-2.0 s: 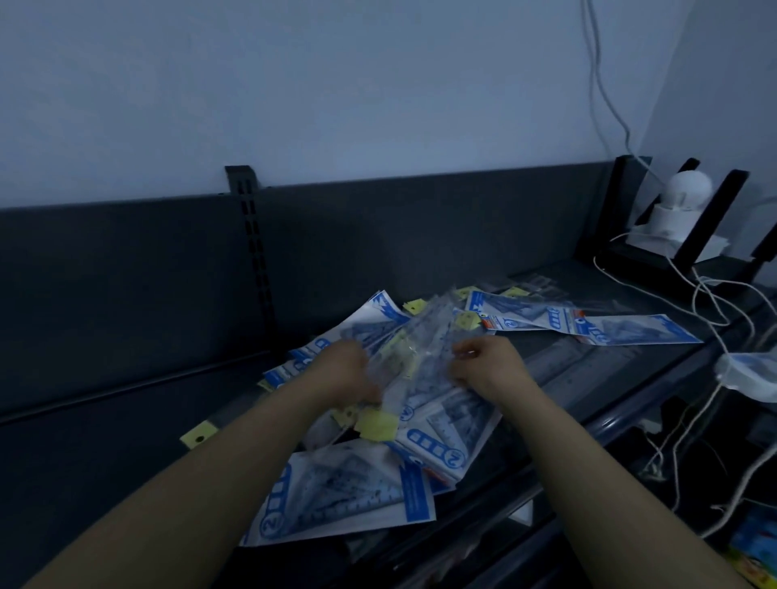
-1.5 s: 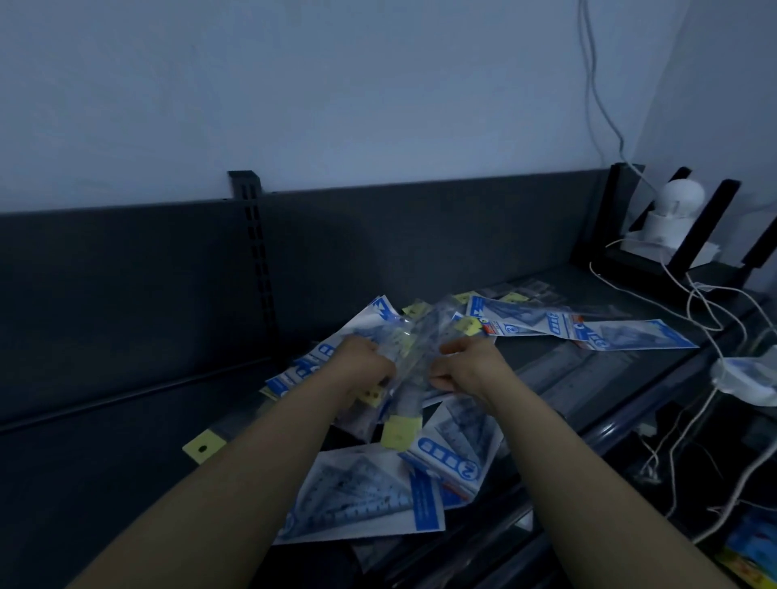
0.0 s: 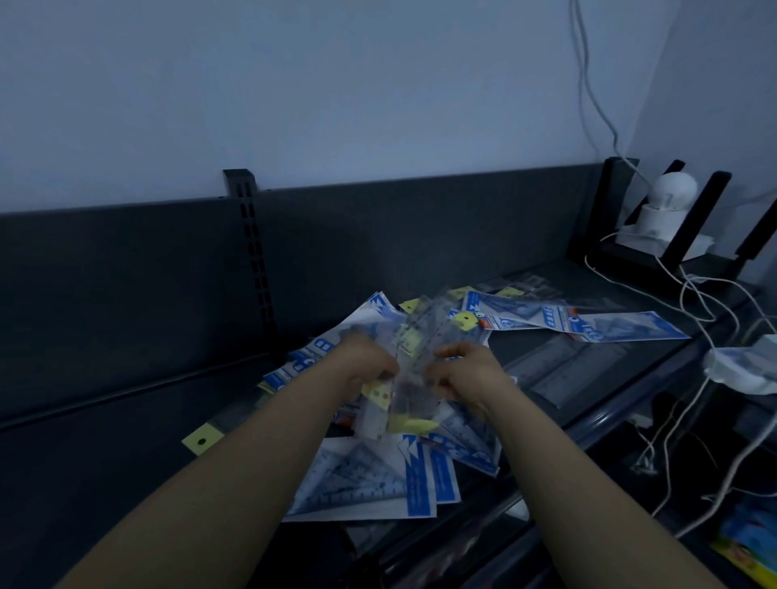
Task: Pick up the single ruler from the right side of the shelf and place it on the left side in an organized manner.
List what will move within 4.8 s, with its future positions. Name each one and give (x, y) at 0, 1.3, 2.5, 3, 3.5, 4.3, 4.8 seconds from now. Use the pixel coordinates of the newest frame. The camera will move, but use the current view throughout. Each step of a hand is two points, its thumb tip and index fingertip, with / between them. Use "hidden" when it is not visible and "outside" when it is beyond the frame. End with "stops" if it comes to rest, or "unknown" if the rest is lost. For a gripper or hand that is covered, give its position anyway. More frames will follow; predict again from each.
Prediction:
bunch of clear sleeved rulers: (381, 380) (54, 522) hidden hidden hidden hidden hidden
bunch of clear rulers with yellow tabs: (425, 362) (224, 411) hidden hidden hidden hidden hidden
left hand: (395, 375)/(383, 362) (159, 441)/(166, 428) unknown
right hand: (423, 376)/(431, 358) (221, 414)/(249, 360) unknown

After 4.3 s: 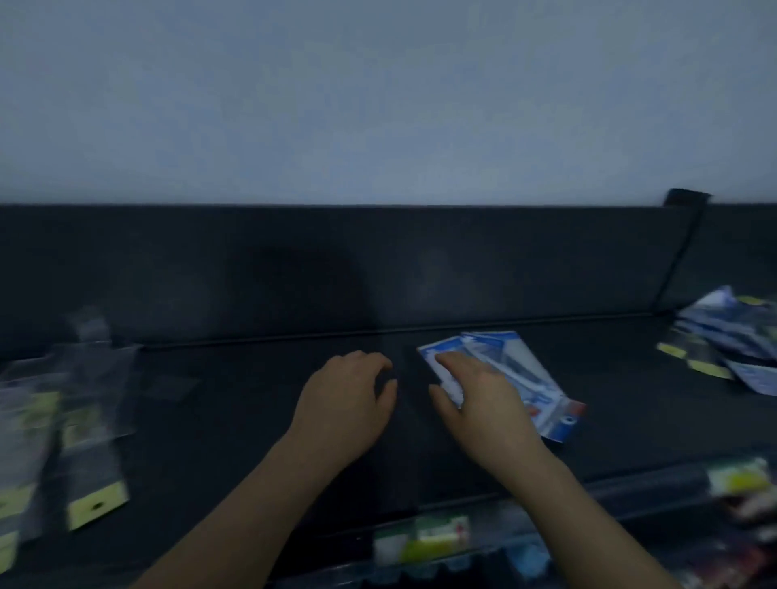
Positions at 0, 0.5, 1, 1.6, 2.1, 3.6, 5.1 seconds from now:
bunch of blue set-square packs: (716, 310) (716, 310) (716, 310) (709, 317) (688, 313) (684, 357) (496, 388)
pair of blue set-square packs: outside outside outside outside outside outside (524, 371)
left hand: (398, 372)/(395, 350) (686, 374)/(666, 361) (740, 332)/(724, 335) (750, 321)/(697, 312) (716, 306)/(710, 302) (690, 348)/(691, 336) (509, 386)/(484, 372)
right hand: (432, 386)/(431, 357) (723, 396)/(715, 366) outside outside outside outside (560, 356)/(560, 344)

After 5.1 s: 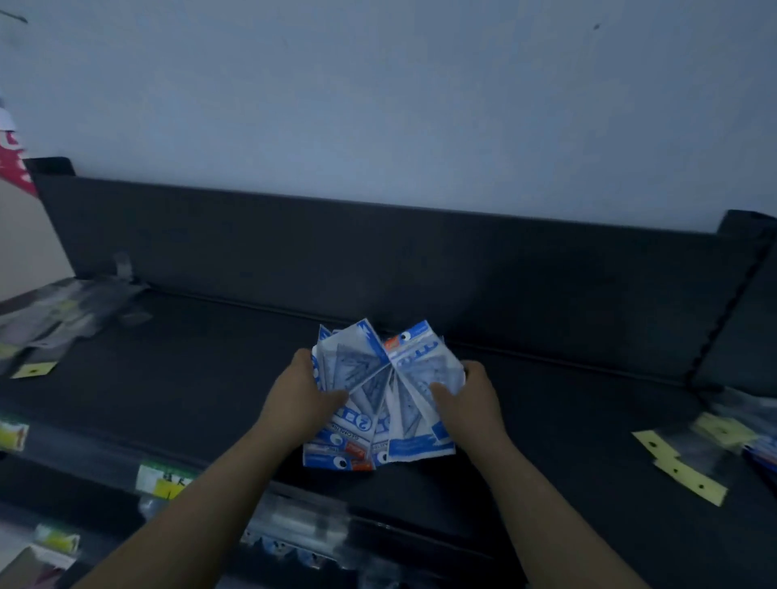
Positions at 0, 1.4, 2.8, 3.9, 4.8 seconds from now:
pair of blue set-square packs: (419, 391) (438, 404) stops
bunch of yellow-labelled rulers: (698, 449) (714, 446) (732, 436) outside outside
left hand: (345, 390)/(324, 367) (742, 457)/(699, 432) (770, 457)/(741, 443) outside outside
right hand: (436, 381)/(447, 370) outside outside outside outside

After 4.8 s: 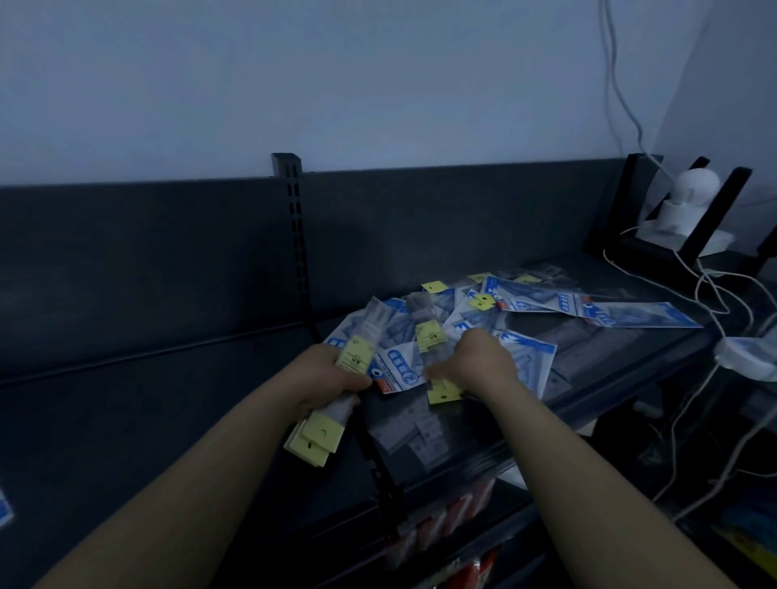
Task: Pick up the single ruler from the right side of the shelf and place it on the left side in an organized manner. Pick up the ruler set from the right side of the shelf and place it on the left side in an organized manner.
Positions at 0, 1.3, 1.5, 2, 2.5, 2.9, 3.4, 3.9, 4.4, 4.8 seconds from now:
bunch of yellow-labelled rulers: (344, 379) (384, 370) (365, 356) (217, 378) outside hidden hidden hidden hidden hidden
pair of yellow-labelled rulers: (433, 349) (491, 342) (484, 332) (370, 332) outside hidden hidden hidden hidden hidden
left hand: (369, 385)/(362, 381) (396, 394)/(384, 388) (380, 371)/(372, 384) (259, 370)/(265, 382) outside unknown
right hand: (421, 373)/(457, 361) (492, 356)/(493, 370) (491, 340)/(495, 360) (378, 341)/(381, 369) outside outside unknown

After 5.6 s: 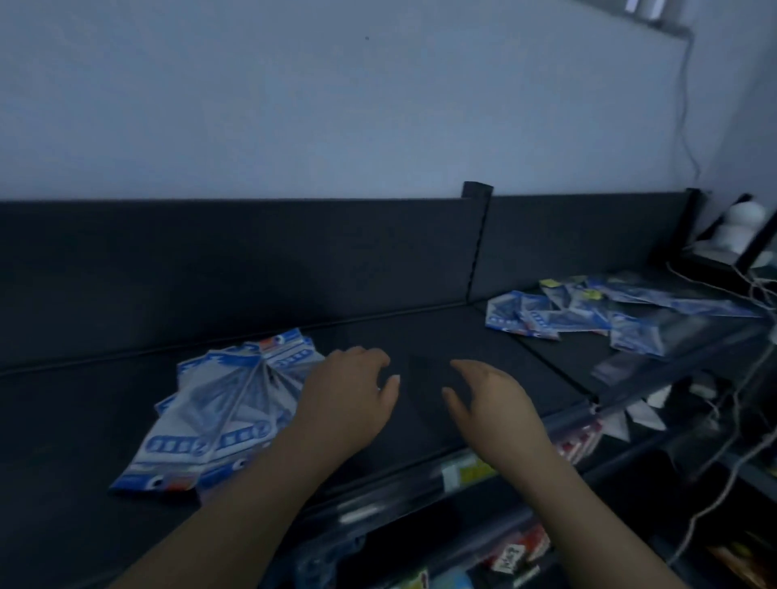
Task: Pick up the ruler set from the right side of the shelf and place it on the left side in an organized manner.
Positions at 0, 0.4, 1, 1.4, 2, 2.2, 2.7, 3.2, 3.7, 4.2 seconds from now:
small stack of blue set-square packs: (516, 312) (516, 312) (528, 302) (525, 311) (530, 316) (535, 316) (523, 305) (495, 309) (412, 321) (249, 390)
blue set-square pack: (568, 321) (568, 321) (558, 319) (560, 335) (577, 336) (580, 335) (575, 329) (558, 308) (460, 309) (330, 365)
left hand: (399, 369)/(390, 351) (482, 319)/(474, 316) (516, 308)/(506, 309) (523, 308)/(503, 310) (542, 324)/(518, 310) (544, 324)/(522, 305) (536, 313)/(518, 296) (500, 312)/(484, 297) (412, 318)/(398, 303) (251, 376)/(234, 370)
right hand: (442, 381)/(449, 350) (542, 348)/(546, 336) (595, 321)/(585, 312) (588, 329)/(578, 322) (604, 338)/(587, 318) (606, 336)/(596, 317) (590, 324)/(591, 322) (555, 304)/(560, 304) (458, 313)/(459, 306) (327, 360)/(333, 349)

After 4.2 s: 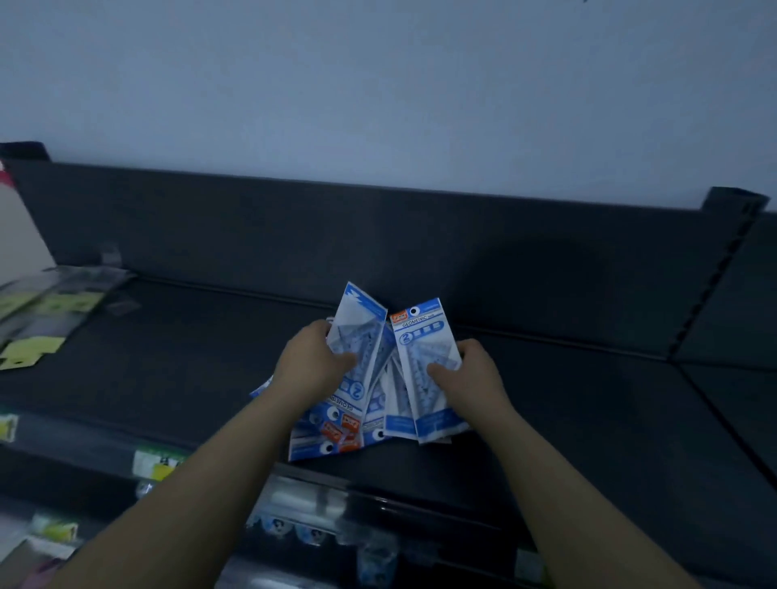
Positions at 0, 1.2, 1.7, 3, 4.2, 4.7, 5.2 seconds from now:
blue set-square pack: (430, 368) (449, 381) hidden hidden hidden hidden hidden
left hand: (356, 350)/(345, 340) outside/(771, 401) outside outside outside outside outside
right hand: (432, 362)/(443, 353) outside outside outside outside outside outside

